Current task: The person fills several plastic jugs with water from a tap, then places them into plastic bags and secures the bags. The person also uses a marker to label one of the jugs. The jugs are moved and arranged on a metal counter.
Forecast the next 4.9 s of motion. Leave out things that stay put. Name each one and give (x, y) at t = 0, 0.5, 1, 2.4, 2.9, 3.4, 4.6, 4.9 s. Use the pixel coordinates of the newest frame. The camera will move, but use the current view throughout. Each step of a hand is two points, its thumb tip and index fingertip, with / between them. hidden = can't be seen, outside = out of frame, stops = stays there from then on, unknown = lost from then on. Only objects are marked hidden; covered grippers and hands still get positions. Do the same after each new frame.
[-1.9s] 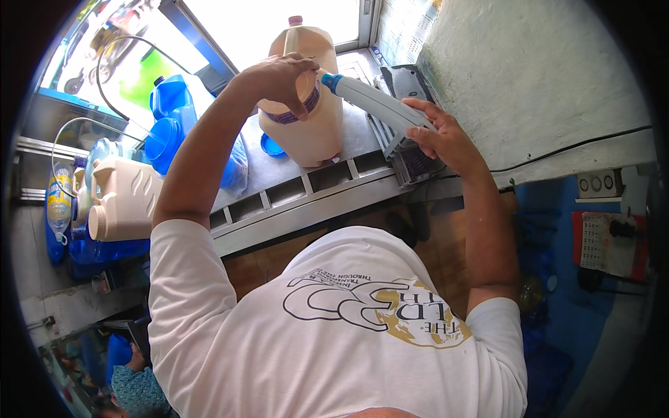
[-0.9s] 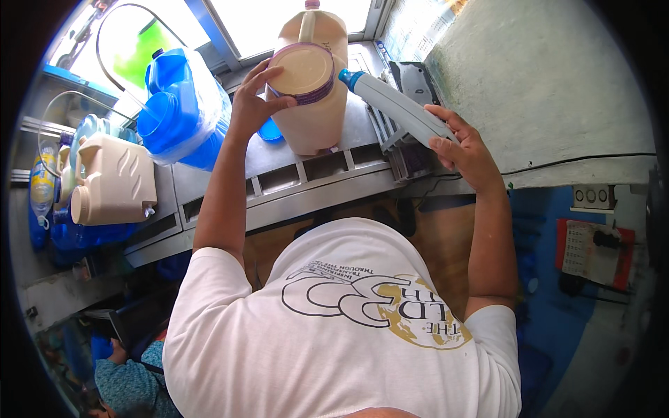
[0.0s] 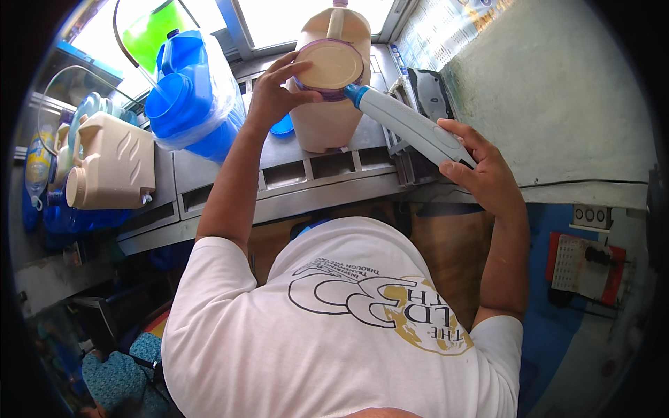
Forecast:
white heat gun with blue nozzle: (411, 126) (377, 108) (393, 61) (427, 84) (420, 116) (410, 127) (399, 128) (396, 132)
left hand: (318, 101)/(309, 62) (327, 102)/(290, 46) (330, 103)/(292, 48) (345, 63)/(344, 37) (349, 63)/(339, 31) (351, 67)/(340, 32) (344, 56)/(330, 34) (341, 54)/(319, 39)
right hand: (443, 167)/(439, 124) (416, 147)/(403, 99) (424, 83)/(421, 48) (472, 97)/(453, 73) (455, 148)/(445, 122) (441, 160)/(434, 132) (419, 165)/(419, 140) (417, 171)/(415, 144)

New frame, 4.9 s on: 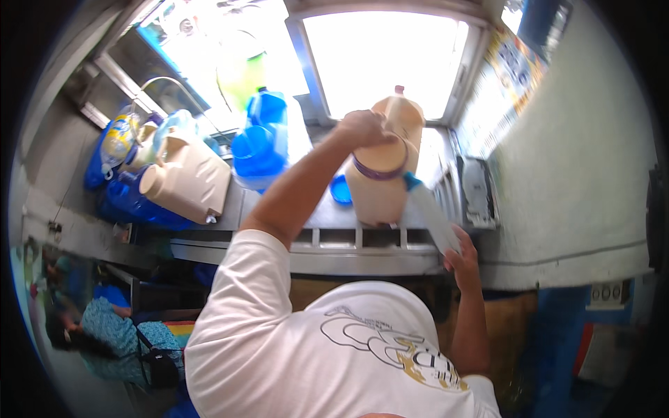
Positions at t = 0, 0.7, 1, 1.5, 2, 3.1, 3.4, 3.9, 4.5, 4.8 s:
beige jug with purple-sealed caps: (384, 161) (385, 163) (382, 160) (383, 160) (386, 162) (395, 170) (398, 188) (387, 198) (366, 208) (367, 207)
white heat gun with blue nozzle: (433, 214) (424, 222) (416, 226) (408, 229) (443, 218) (496, 209) (497, 199) (486, 194) (465, 185) (465, 185)
left hand: (395, 140)/(379, 123) (398, 147)/(399, 122) (386, 137)/(380, 114) (381, 136)/(358, 133) (368, 164)/(349, 119) (402, 192)/(376, 140) (378, 225)/(365, 166) (357, 239)/(330, 185) (322, 236)/(296, 175) (322, 229)/(300, 170)
right hand: (445, 251)/(449, 227) (435, 257)/(442, 232) (430, 258)/(438, 231) (415, 265)/(424, 237) (442, 253)/(455, 230) (501, 226)/(500, 212) (500, 214)/(497, 208) (444, 146)/(440, 122) (428, 172)/(440, 179) (434, 183)/(447, 192)

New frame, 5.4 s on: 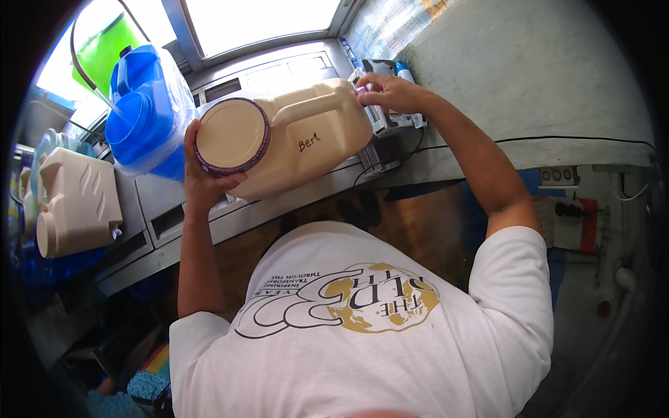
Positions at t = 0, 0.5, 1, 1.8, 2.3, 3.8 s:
beige jug with purple-sealed caps: (290, 137) (290, 136) (283, 140) (325, 129) (326, 158) (339, 112)
clear plastic bag: hidden hidden hidden hidden (437, 159) (367, 284)
left hand: (248, 179)/(198, 121) (250, 176)/(197, 120) (249, 173)/(194, 125) (336, 176)/(308, 145) (349, 143)/(320, 123) (333, 296)/(331, 296)
right hand: (357, 89)/(364, 97) (357, 95)/(364, 98) (348, 82)/(357, 83) (418, 204)/(416, 203) (449, 151)/(448, 155) (386, 237)/(385, 223)

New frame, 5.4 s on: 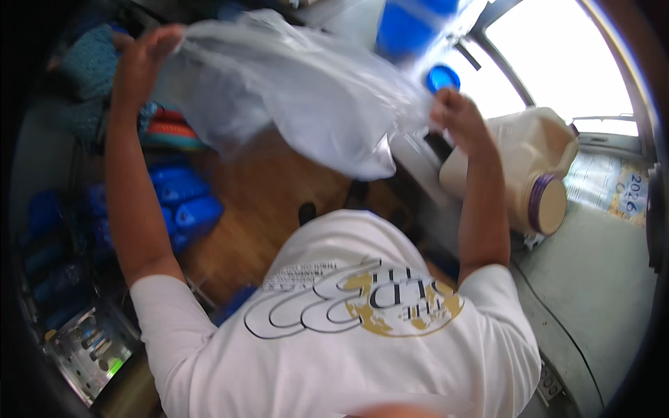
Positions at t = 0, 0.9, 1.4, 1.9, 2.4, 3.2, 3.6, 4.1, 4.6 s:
clear plastic bag: (334, 110) (360, 122) (377, 104) (378, 103) (387, 104) (380, 82) (407, 126) (398, 109) (374, 80)
clear plastic bag: (230, 94) outside outside outside outside hidden hidden hidden hidden
left hand: (172, 42)/(172, 32) outside unknown
right hand: (424, 111)/(431, 106) (434, 149)/(433, 150) (418, 137)/(419, 139) (412, 138)/(414, 140) (422, 138)/(428, 137) (402, 89)/(433, 89) (422, 118)/(422, 120) (440, 200)/(440, 200) (439, 99)/(449, 95)

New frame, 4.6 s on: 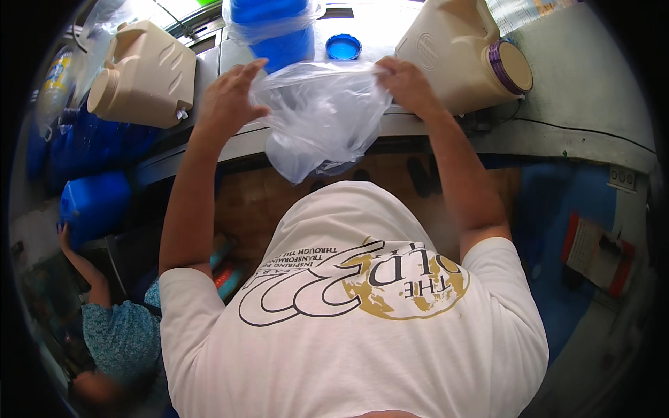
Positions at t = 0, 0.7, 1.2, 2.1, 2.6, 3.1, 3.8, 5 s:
clear plastic bag: (319, 117) (340, 135) (339, 148) (343, 159) (349, 162) (338, 144) (333, 112) (330, 125)
left hand: (268, 109)/(260, 70) (235, 151)/(236, 138) (262, 180)/(262, 179) (262, 156)/(269, 149) (262, 136)/(268, 134) (253, 170)/(259, 164) (243, 139)/(253, 139) (307, 108)/(299, 100)
right hand: (373, 80)/(374, 69) (460, 126)/(455, 114) (405, 172)/(399, 168) (409, 192)/(405, 186) (420, 195)/(412, 188) (419, 126)/(407, 125) (396, 75)/(391, 80) (553, 31)/outside

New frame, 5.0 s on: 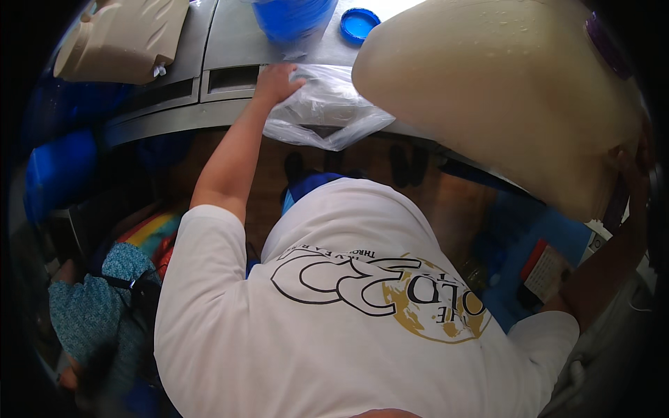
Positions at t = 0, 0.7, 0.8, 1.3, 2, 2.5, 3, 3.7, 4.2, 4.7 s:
beige jug with purple-sealed caps: (502, 94) (338, 78) (344, 77) (296, 81) (289, 60) (289, 60) (289, 60) (341, 59) (323, 88) (338, 105)
clear plastic bag: (326, 108) (258, 117) (255, 113) (288, 123) (296, 125) (296, 125) (311, 122) (362, 97) (370, 87) (344, 74)
left hand: (305, 84)/(297, 73) (260, 122)/(259, 128) (256, 119)/(256, 122) (245, 116)/(248, 113) (238, 126)/(240, 125) (237, 133)/(241, 129) (225, 122)/(233, 123) (172, 73)/(176, 37) (191, 118)/(167, 108) (225, 136)/(195, 113)

